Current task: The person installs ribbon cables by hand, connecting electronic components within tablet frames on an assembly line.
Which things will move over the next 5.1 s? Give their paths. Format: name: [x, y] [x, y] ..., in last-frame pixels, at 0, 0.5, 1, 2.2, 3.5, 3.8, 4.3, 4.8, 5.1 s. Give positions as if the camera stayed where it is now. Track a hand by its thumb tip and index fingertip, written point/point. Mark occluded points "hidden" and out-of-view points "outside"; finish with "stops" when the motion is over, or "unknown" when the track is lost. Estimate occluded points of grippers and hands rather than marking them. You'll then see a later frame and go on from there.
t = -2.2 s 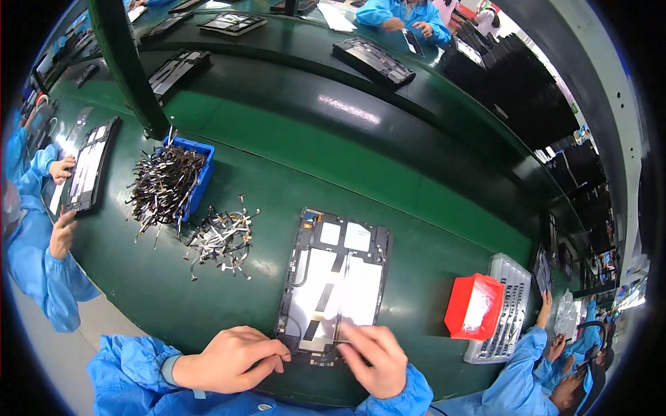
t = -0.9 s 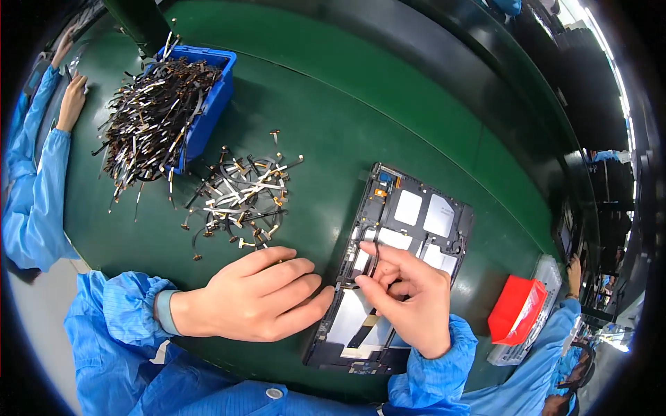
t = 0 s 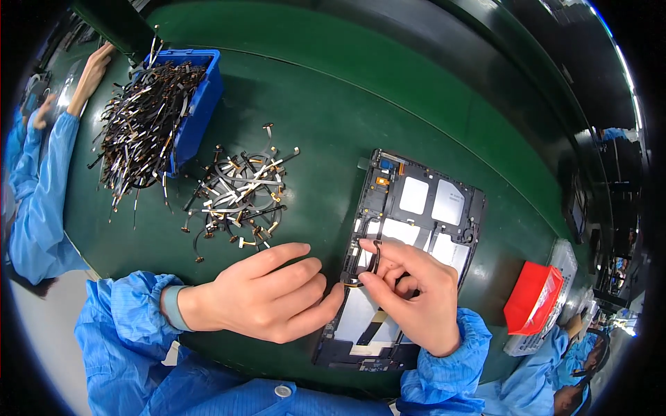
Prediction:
open black tablet frame: [404, 260] [404, 260] [404, 260] [404, 260] [404, 260] [399, 264] [409, 97] outside outside
thin black ribbon cable: [373, 264] [374, 265] [368, 281] [377, 256] [361, 271] outside stops
thin black ribbon cable: hidden hidden hidden hidden hidden hidden hidden [247, 209] [319, 248]
left hand: [314, 294]/[333, 289] [315, 293]/[331, 285] [342, 328]/[352, 317] [351, 306]/[351, 302] [344, 316]/[355, 299] [281, 295]/[292, 276] [271, 192]/[275, 176] [256, 222]/[257, 215] [318, 290]/[323, 282]
right hand: [367, 280]/[366, 240] [364, 279]/[362, 240] [365, 276]/[365, 241] [384, 239]/[385, 227] [398, 290]/[405, 254] [378, 366]/[407, 332] [414, 180]/[454, 135] [386, 232]/[385, 205] [366, 285]/[363, 261]

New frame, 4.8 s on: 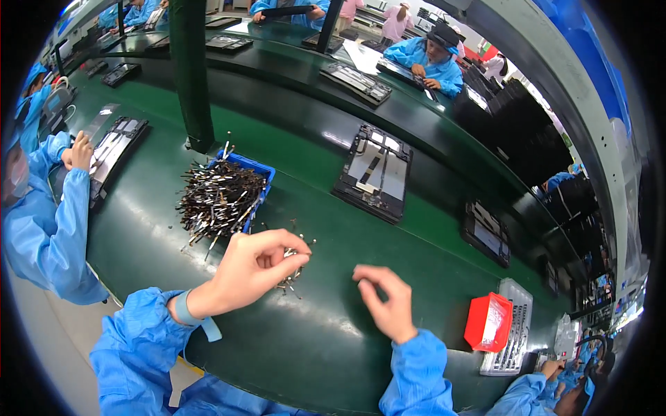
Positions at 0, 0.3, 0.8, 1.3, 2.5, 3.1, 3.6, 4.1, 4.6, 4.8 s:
open black tablet frame: [486, 233] [486, 233] [486, 233] [486, 233] [486, 233] [486, 233] [486, 233] [453, 203] [430, 244] [399, 308]
thin black ribbon cable: [295, 256] [325, 289] [344, 299] [335, 312] [344, 324] [364, 319] [359, 306] [371, 313] [352, 309] [350, 333]
black ribbon cable with white connector: hidden [313, 272] [350, 296] [304, 294] stops
left hand: [299, 263]/[300, 259] [325, 316]/[327, 312] [329, 323]/[331, 317] [332, 339]/[336, 333] [329, 339]/[344, 325] [342, 341]/[354, 336] [330, 323]/[339, 319] [341, 329]/[349, 324] [316, 325]/[324, 319] [320, 342]/[329, 334]
right hand: [363, 283]/[360, 266] [353, 322]/[349, 305] [357, 321]/[359, 307] [339, 334]/[341, 322] [350, 328]/[352, 319] [504, 317]/[508, 313] [494, 244]/[498, 239] [475, 224]/[491, 226] [477, 227]/[473, 217] [436, 265]/[427, 248]

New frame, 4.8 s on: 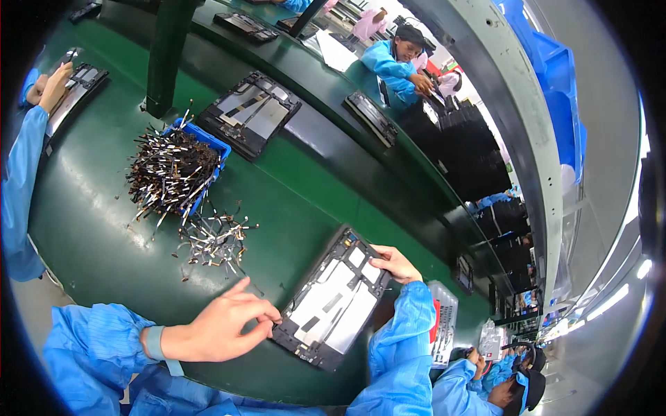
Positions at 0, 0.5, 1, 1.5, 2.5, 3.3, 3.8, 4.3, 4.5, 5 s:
open black tablet frame: [333, 298] [321, 298] [312, 306] stops
thin black ribbon cable: [295, 321] [308, 339] [304, 363] [297, 368] [293, 309] [290, 307] [298, 299] stops
left hand: [266, 330]/[275, 322] [280, 364]/[287, 356] [274, 383]/[281, 379] [279, 388]/[283, 380] [252, 318]/[273, 313] [283, 341]/[281, 335] [287, 332]/[289, 321] stops
right hand: [369, 261]/[360, 244] [318, 387]/[346, 325] [308, 378]/[341, 338] [301, 375]/[297, 367] [299, 313]/[299, 302] [296, 311]/[297, 300] [304, 302]/[305, 292] [303, 302]/[304, 290] [304, 297]/[306, 288] [304, 292]/[306, 286]

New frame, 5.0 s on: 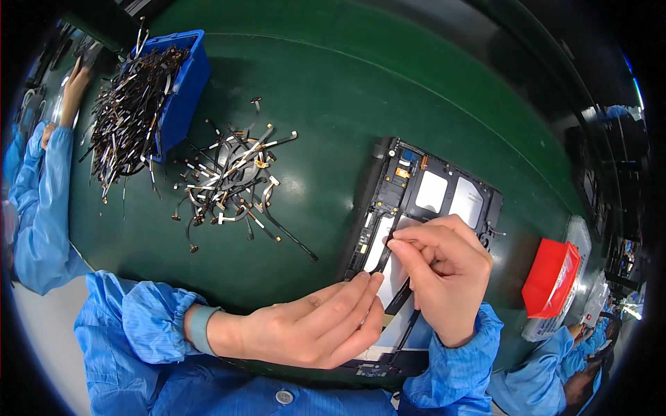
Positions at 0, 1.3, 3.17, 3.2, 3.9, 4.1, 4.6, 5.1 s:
left hand: [358, 310]/[360, 299] [358, 309]/[356, 303] [358, 312]/[354, 300] [358, 312]/[353, 300] [291, 289]/[303, 287] [294, 274]/[311, 265] [299, 285]/[329, 271] [308, 287]/[333, 278]
right hand: [396, 245]/[401, 234] [407, 229]/[419, 221] [402, 274]/[399, 243] [406, 265]/[403, 233] [374, 285]/[373, 275] [373, 274]/[375, 269] [370, 279]/[374, 275] [374, 291]/[370, 278]

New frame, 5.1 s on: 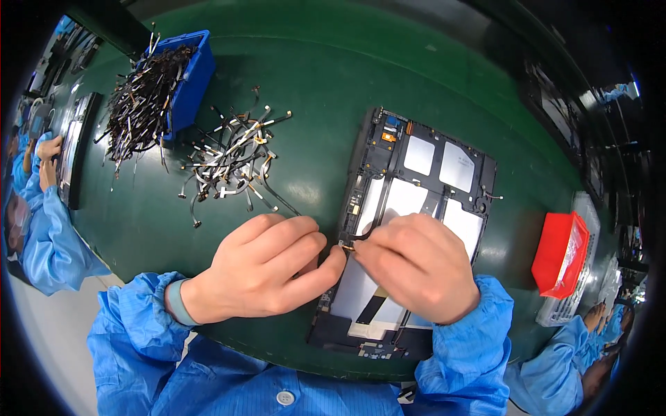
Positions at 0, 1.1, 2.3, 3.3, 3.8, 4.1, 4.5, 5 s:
open black tablet frame: [406, 234] [407, 221] outside stops
open black tablet frame: [557, 112] [557, 112] [557, 112] [557, 112] [557, 112] [557, 112] [557, 112] [481, 38]
thin black ribbon cable: [377, 213] outside outside outside outside hidden hidden hidden
thin black ribbon cable: hidden hidden [380, 194] [411, 243] [398, 254] [405, 245] [414, 215] [435, 71]
left hand: [310, 262]/[334, 250] [242, 214]/[247, 191] [370, 178]/[360, 179] [384, 252]/[410, 234] [387, 276]/[395, 257] [380, 256]/[395, 248] [384, 240]/[393, 234] [430, 87]/[427, 98]
right hand: [378, 265]/[372, 249] [388, 330]/[426, 293] [381, 220]/[391, 192] [425, 239]/[431, 217] [402, 260]/[406, 245] [575, 255]/[574, 247] [581, 245]/[587, 237] [528, 88]/[538, 91]

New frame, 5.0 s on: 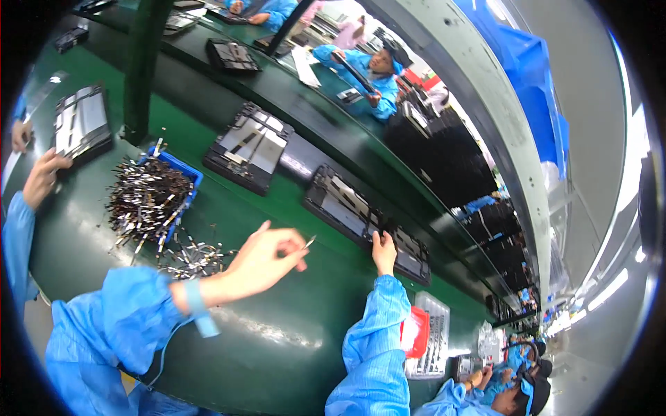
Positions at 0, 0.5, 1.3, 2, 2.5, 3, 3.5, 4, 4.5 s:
open black tablet frame: [344, 206] [339, 207] [295, 328] stops
thin black ribbon cable: [310, 242] [336, 192] [303, 409] [275, 328] [271, 329] [267, 327] [275, 324] [276, 316] [276, 315]
left hand: [306, 251]/[304, 254] [335, 203]/[333, 206] [294, 415]/[297, 415] [253, 352]/[250, 338] [245, 340]/[255, 331] [247, 355]/[255, 348] [274, 356]/[265, 354] [271, 353]/[260, 352] [272, 352]/[260, 352]
right hand: [375, 232]/[384, 231] [373, 228]/[372, 226] [333, 287]/[331, 273] [280, 330]/[279, 319] [277, 331]/[275, 320] [275, 331]/[274, 320] [282, 321]/[282, 311] [281, 320]/[281, 310] [284, 308]/[287, 301]

